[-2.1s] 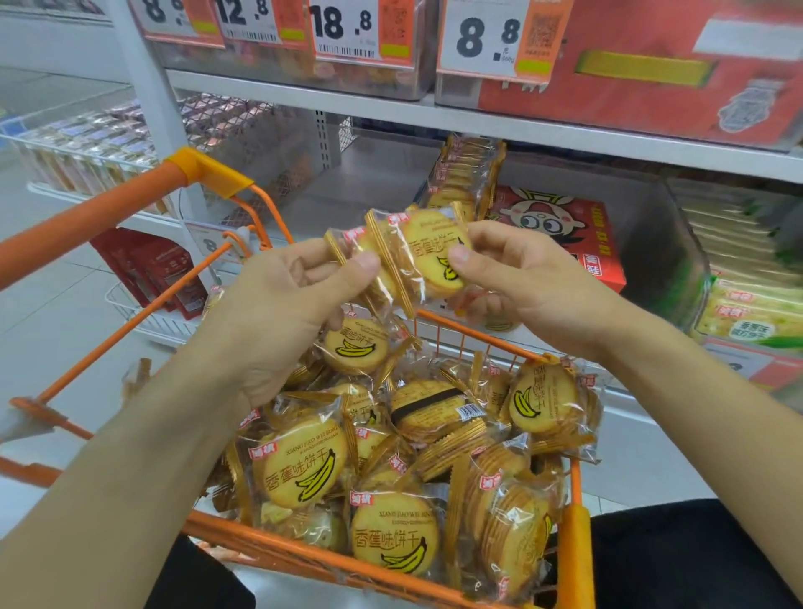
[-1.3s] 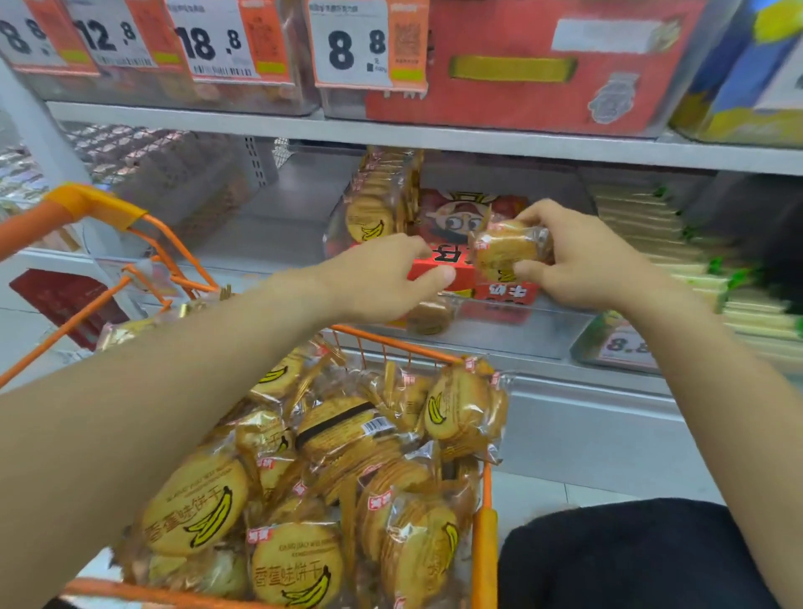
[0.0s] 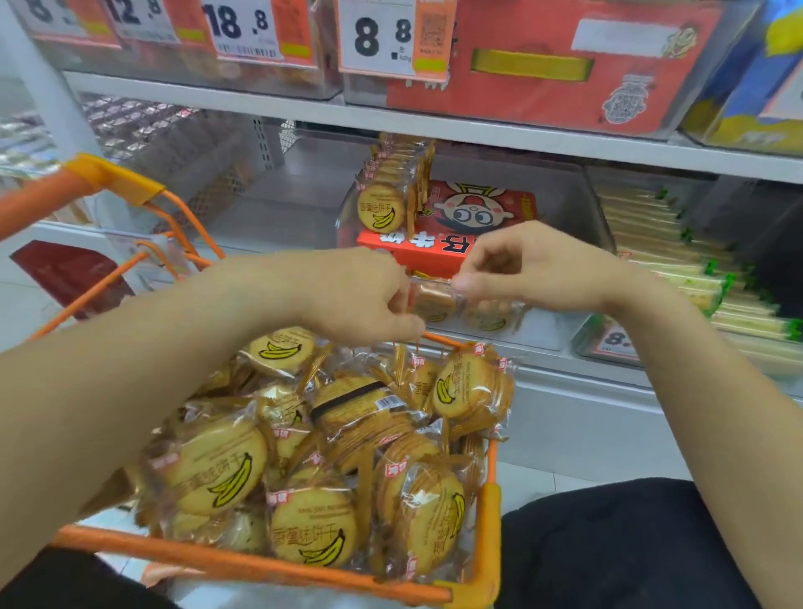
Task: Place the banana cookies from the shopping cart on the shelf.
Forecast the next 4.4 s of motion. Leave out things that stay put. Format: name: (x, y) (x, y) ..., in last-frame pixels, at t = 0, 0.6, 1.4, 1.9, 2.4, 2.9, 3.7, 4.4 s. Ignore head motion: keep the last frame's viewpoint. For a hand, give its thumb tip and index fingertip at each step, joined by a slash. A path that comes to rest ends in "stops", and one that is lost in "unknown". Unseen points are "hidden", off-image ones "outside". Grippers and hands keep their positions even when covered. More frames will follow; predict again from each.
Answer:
banana cookie packet pair: (470, 389) (466, 373) (460, 287) (370, 281) (407, 264) (467, 199) (467, 163) (454, 163)
left hand: (431, 323)/(397, 324) (403, 443)/(370, 424) (366, 260)/(377, 290) (398, 344)/(373, 266) (411, 313)/(396, 254) (427, 276)/(413, 210) (433, 261)/(419, 232) (433, 262)/(420, 234)
right hand: (447, 295)/(458, 292) (469, 403)/(445, 349) (489, 330)/(445, 260) (385, 315)/(388, 224) (403, 298)/(413, 213) (456, 201)/(481, 194) (440, 177)/(483, 156) (446, 182)/(472, 174)

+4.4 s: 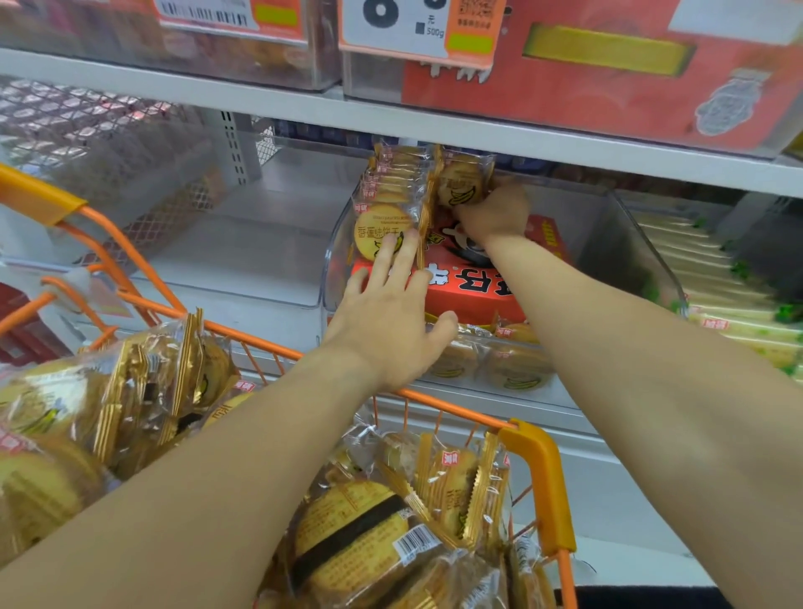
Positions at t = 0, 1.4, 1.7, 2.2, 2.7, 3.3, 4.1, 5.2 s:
banana cookie packet: (358, 540) (352, 562) (326, 516) (325, 453) (336, 419) (390, 452) (480, 208) (477, 196)
banana cookie packet: outside outside (401, 608) (394, 356) (465, 305) (414, 444) (483, 220) (472, 209)
left hand: (450, 306)/(430, 269) outside/(386, 463) (353, 590)/(342, 353) (295, 357)/(386, 396) (353, 438)/(362, 407) (409, 456)/(413, 404) (521, 607)/(498, 526) outside
right hand: (453, 204)/(481, 196) outside/(392, 588) (402, 561)/(397, 537) (421, 315)/(384, 334) (477, 281)/(425, 258) (419, 376)/(382, 298) (468, 223)/(488, 216) (435, 420)/(442, 405)

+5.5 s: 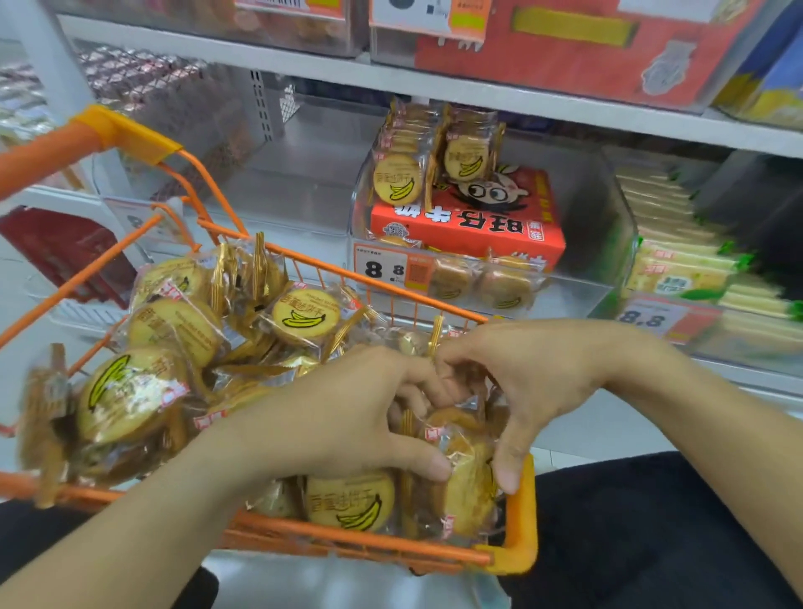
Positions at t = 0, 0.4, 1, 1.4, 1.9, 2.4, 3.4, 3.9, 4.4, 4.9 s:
banana cookie packet: (445, 433) (405, 309) (391, 306) (402, 314) (387, 288) (376, 281) (460, 162) (461, 149) stops
banana cookie packet: (464, 483) (452, 336) (447, 274) (462, 320) (438, 264) (414, 299) (457, 174) (459, 162) stops
banana cookie packet: (305, 315) (305, 315) (305, 315) (305, 315) (305, 315) (305, 315) (305, 315) (324, 311) (339, 308) (351, 256)
banana cookie packet: (450, 359) (450, 359) (450, 359) (450, 359) (450, 359) (450, 359) (450, 359) (450, 359) (447, 346) (416, 234)
left hand: (460, 477)/(457, 402) (413, 300)/(424, 325) (379, 270)/(416, 269) (449, 308)/(451, 299) (441, 314)/(408, 271) (388, 253)/(371, 252) (447, 320)/(455, 309) (380, 293)/(383, 284) (358, 333)/(337, 267) (388, 287)/(361, 213)
right hand: (493, 486)/(463, 401) (471, 342)/(447, 299) (463, 243)/(458, 227) (430, 289)/(409, 238) (450, 242)/(444, 244) (415, 306)/(405, 240) (453, 173)/(499, 140) (430, 215)/(426, 209) (445, 349)/(430, 327) (436, 203)/(393, 223)

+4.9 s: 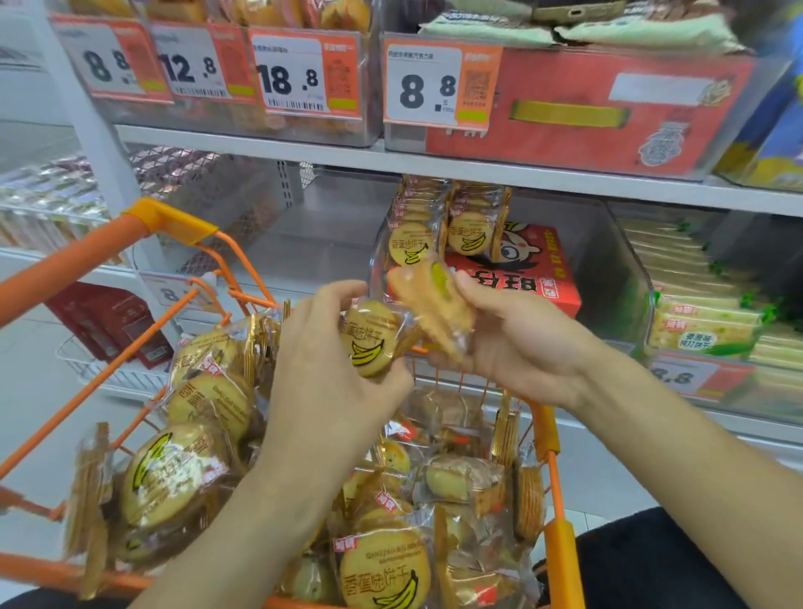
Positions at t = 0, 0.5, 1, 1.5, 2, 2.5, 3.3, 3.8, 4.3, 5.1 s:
banana cookie packet: (373, 337) (378, 338) (400, 354) (434, 367) (469, 287) (480, 239) (475, 242) (475, 242) (475, 242) hidden
banana cookie packet: (433, 305) (413, 320) (454, 300) (455, 359) (480, 290) (480, 250) (474, 250) stops
banana cookie packet: (506, 429) (506, 429) (506, 429) (506, 429) (506, 429) (506, 429) (506, 429) (512, 438) (486, 386) (462, 374)
banana cookie packet: (391, 457) (391, 457) (391, 457) (391, 457) (391, 457) hidden hidden (396, 485) (396, 482) (385, 363)
left hand: (408, 360)/(381, 293) (424, 332)/(354, 286) (391, 363)/(380, 331) (413, 319)/(438, 349) (439, 343)/(423, 311) (440, 373)/(434, 357) (436, 403)/(427, 365) (424, 513)/(428, 469) (421, 485)/(409, 482) (357, 320)/(372, 316)
right hand: (451, 278)/(411, 296) (435, 293)/(414, 319) (470, 264)/(449, 261) (432, 317)/(414, 300) (478, 305)/(476, 266) (470, 255)/(498, 239) (471, 360)/(463, 337) (513, 450)/(487, 430) (492, 345)/(484, 342) (468, 320)/(445, 346)

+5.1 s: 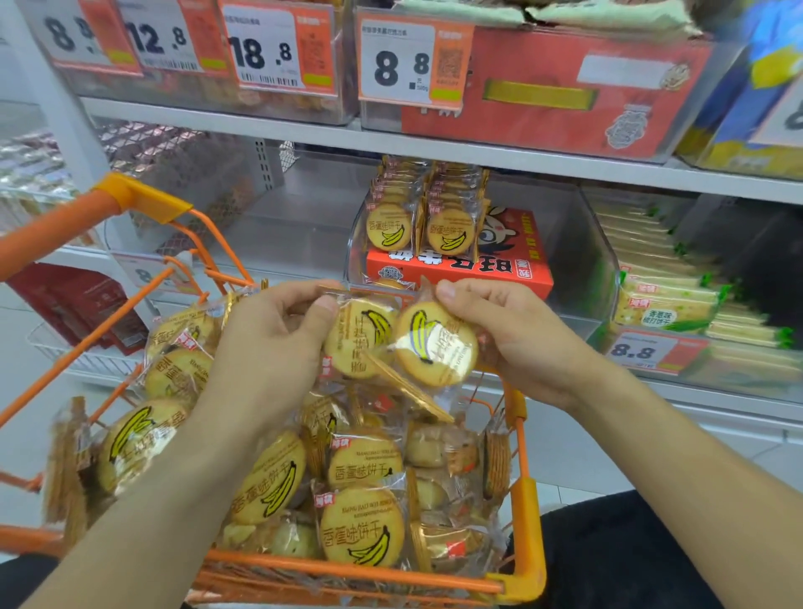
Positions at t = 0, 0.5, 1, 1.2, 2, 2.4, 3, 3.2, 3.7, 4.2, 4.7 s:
banana cookie packet: (433, 345) (405, 360) (456, 343) (459, 338) (422, 335) (450, 296) (530, 217) (513, 191) (506, 188) stops
banana cookie packet: (360, 337) (366, 345) (388, 377) (391, 354) (406, 338) (439, 298) (527, 214) (511, 188) (502, 184) (509, 188) hidden
left hand: (331, 295)/(347, 291) (373, 305)/(374, 298) (409, 350)/(387, 324) (423, 369)/(392, 343) (433, 352)/(427, 331) (461, 310)/(442, 285) (479, 298)/(455, 263) (483, 305)/(458, 285) (485, 302)/(457, 292) (484, 300)/(459, 293) (415, 333)/(403, 343)
right hand: (438, 292)/(418, 320) (406, 340)/(405, 317) (459, 353)/(439, 291) (466, 350)/(456, 288) (422, 313)/(406, 270) (456, 330)/(437, 281) (530, 230)/(536, 224) (527, 199)/(542, 198) (506, 210)/(514, 211) (506, 213)/(553, 191) (425, 368)/(424, 362)

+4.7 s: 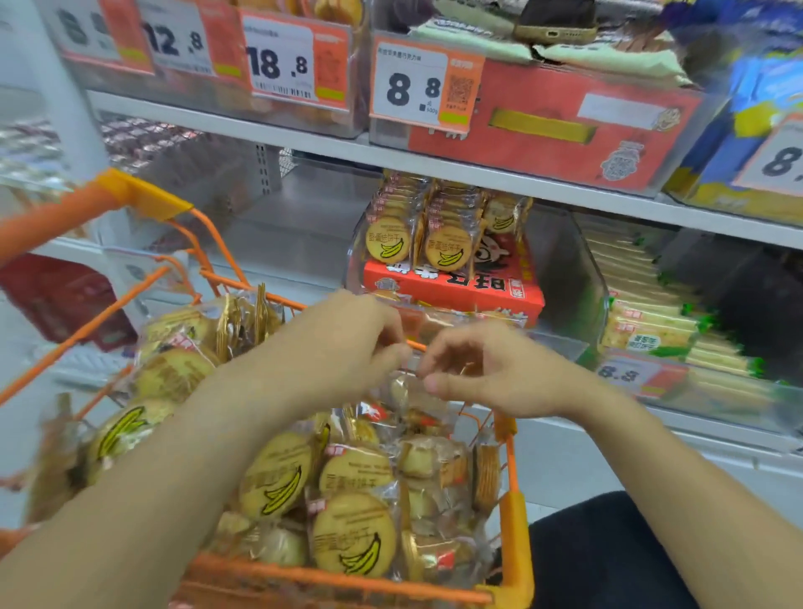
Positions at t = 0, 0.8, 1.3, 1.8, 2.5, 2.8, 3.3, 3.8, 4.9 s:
banana cookie packet: (355, 472) (362, 459) (372, 347) (361, 330) (387, 369) (394, 376) (415, 399) (408, 344) (504, 215)
banana cookie packet: (354, 535) (353, 530) (419, 388) (477, 316) (471, 362) (478, 351) (439, 419) (421, 341) (505, 223)
left hand: (413, 346)/(401, 355) (379, 499)/(371, 446) (421, 368)/(400, 331) (365, 330)/(364, 328) (393, 385)/(395, 352) (376, 361)/(384, 349) (442, 394)/(443, 395) (408, 314)/(414, 328) (476, 327)/(455, 293)
right hand: (421, 381)/(420, 375) (379, 531)/(379, 440) (420, 398)/(438, 345) (485, 302)/(466, 295) (468, 362)/(439, 337) (483, 328)/(457, 323) (410, 442)/(413, 334) (451, 306)/(422, 320) (511, 215)/(535, 209)

